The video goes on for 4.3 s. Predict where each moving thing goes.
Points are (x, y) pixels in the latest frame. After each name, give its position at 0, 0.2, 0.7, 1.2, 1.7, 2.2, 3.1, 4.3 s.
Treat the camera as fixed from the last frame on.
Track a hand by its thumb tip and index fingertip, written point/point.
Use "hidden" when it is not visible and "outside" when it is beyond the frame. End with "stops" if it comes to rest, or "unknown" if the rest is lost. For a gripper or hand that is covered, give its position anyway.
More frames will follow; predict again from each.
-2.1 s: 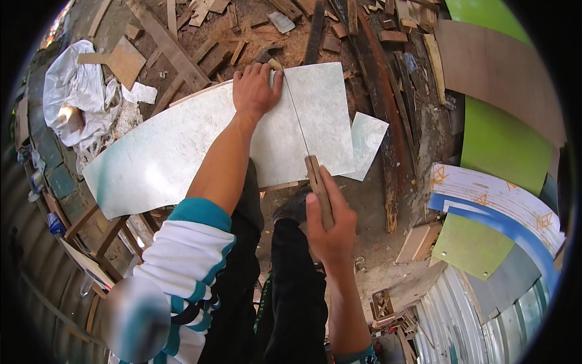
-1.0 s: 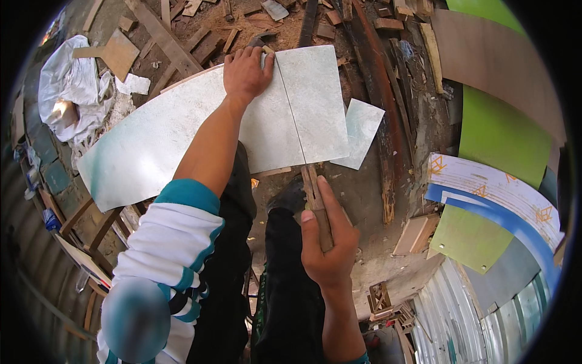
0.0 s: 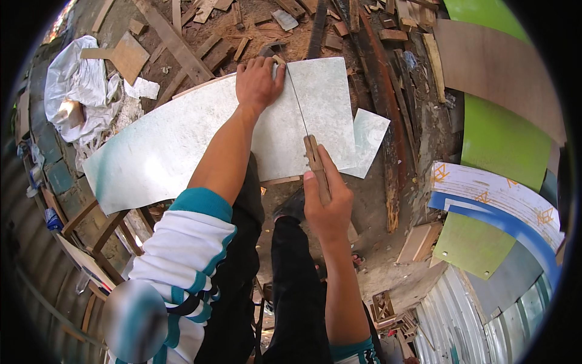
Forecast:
hand saw with wooden handle: (309, 142) (315, 151) (317, 161) (311, 161) (312, 152) (310, 149) (314, 185) (304, 133)
right hand: (311, 175)/(321, 151) (318, 187)/(328, 160) (319, 194)/(330, 166) (310, 197)/(322, 170) (314, 186)/(322, 163) (312, 180)/(323, 155) (314, 222)/(329, 195) (302, 164)/(316, 141)

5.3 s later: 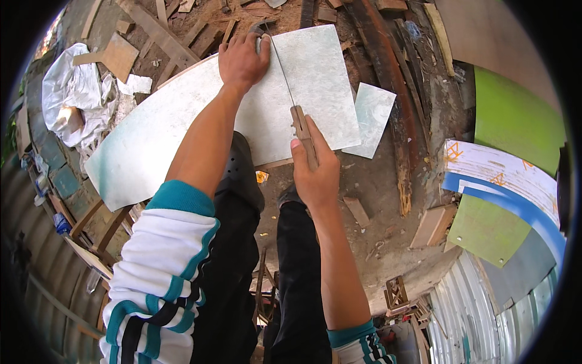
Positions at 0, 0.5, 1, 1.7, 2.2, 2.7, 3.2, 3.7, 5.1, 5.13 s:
hand saw with wooden handle: (296, 109) (292, 114) (291, 115) (304, 174) (302, 177) (305, 177) (307, 188) (310, 188) (301, 181) (302, 188)
right hand: (297, 141)/(312, 115) (295, 147)/(309, 121) (296, 148)/(309, 123) (307, 231)/(322, 203) (307, 241)/(320, 214) (311, 237)/(326, 209) (311, 253)/(325, 227) (313, 248)/(328, 222) (297, 216)/(311, 190) (301, 232)/(315, 206)

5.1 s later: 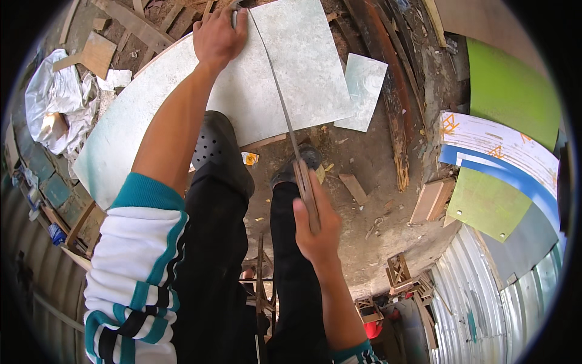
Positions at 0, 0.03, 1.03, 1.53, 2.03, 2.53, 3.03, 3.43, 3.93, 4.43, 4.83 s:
hand saw with wooden handle: (296, 150) (297, 158) (301, 148) (301, 146) (297, 139) (293, 132) (291, 130) (290, 104) (290, 115) (292, 117) (308, 180)
right hand: (294, 189)/(308, 160) (299, 206)/(313, 177) (304, 196)/(318, 170) (308, 199)/(321, 172) (300, 188)/(314, 160) (293, 184)/(310, 156) (292, 174)/(308, 148) (291, 152)/(307, 126) (291, 161)/(306, 136) (293, 163)/(306, 139) (309, 227)/(322, 202)

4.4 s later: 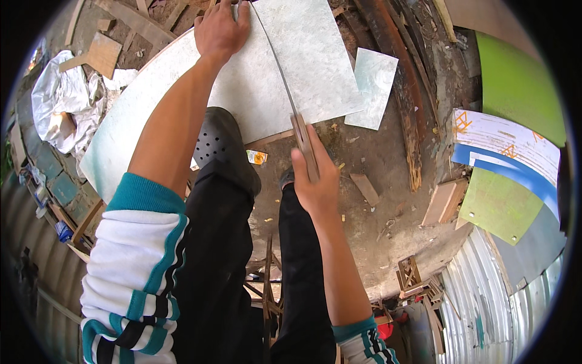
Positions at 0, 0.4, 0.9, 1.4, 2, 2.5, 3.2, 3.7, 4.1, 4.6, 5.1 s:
hand saw with wooden handle: (296, 116) (315, 183) (315, 189) (316, 195) (303, 157) (299, 137) (299, 152) (302, 160) (293, 127) (296, 133) (294, 137)
right hand: (298, 165)/(312, 139) (316, 233)/(331, 206) (319, 236)/(333, 208) (317, 247)/(335, 219) (305, 219)/(322, 189) (300, 189)/(315, 162) (299, 205)/(316, 177) (303, 215)/(319, 187) (294, 181)/(309, 155) (300, 185)/(315, 158) (295, 189)/(313, 162)

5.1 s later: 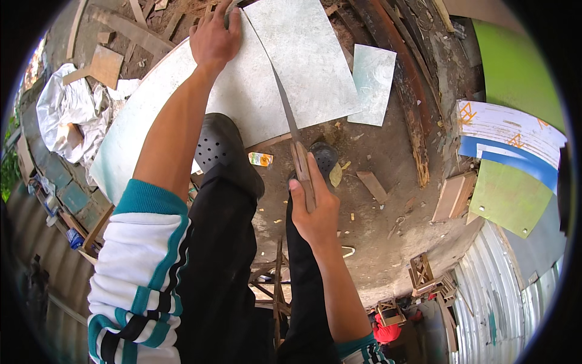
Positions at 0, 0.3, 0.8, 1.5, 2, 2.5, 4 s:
hand saw with wooden handle: (295, 135) (318, 183) (321, 191) (308, 172) (312, 188) (301, 143) (300, 133)
left hand: (237, 9)/(230, 0) (237, 7)/outside (239, 6)/outside outside outside outside outside
right hand: (298, 186)/(315, 159) (322, 233)/(337, 204) (319, 239)/(336, 210) (311, 235)/(327, 209) (313, 260)/(333, 231) (300, 195)/(319, 167) (304, 174)/(317, 153)

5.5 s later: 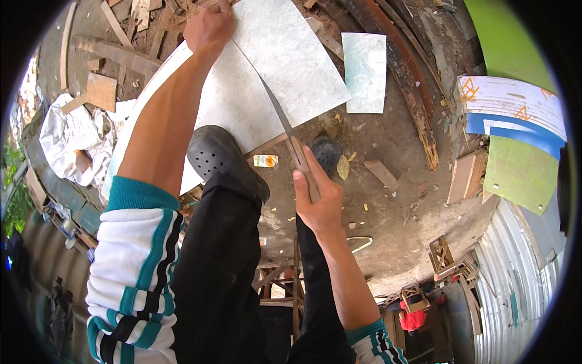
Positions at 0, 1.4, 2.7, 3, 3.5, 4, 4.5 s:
hand saw with wooden handle: (290, 135) (315, 190) (319, 207) (305, 169) (304, 157) (311, 162) (365, 229)
white rectangular panel piece: (286, 56) (286, 57) (289, 58) (290, 58) (287, 54) (285, 52) (290, 28)
left hand: (223, 1)/(219, 12) outside/(220, 6) outside/(227, 6) outside/(221, 14) outside/(219, 10) outside/(218, 20) outside/(205, 9)
right hand: (299, 186)/(311, 161) (326, 250)/(337, 224) (325, 273)/(338, 247) (307, 211)/(318, 186) (310, 203)/(321, 179) (314, 200)/(322, 177) (360, 242)/(361, 231)

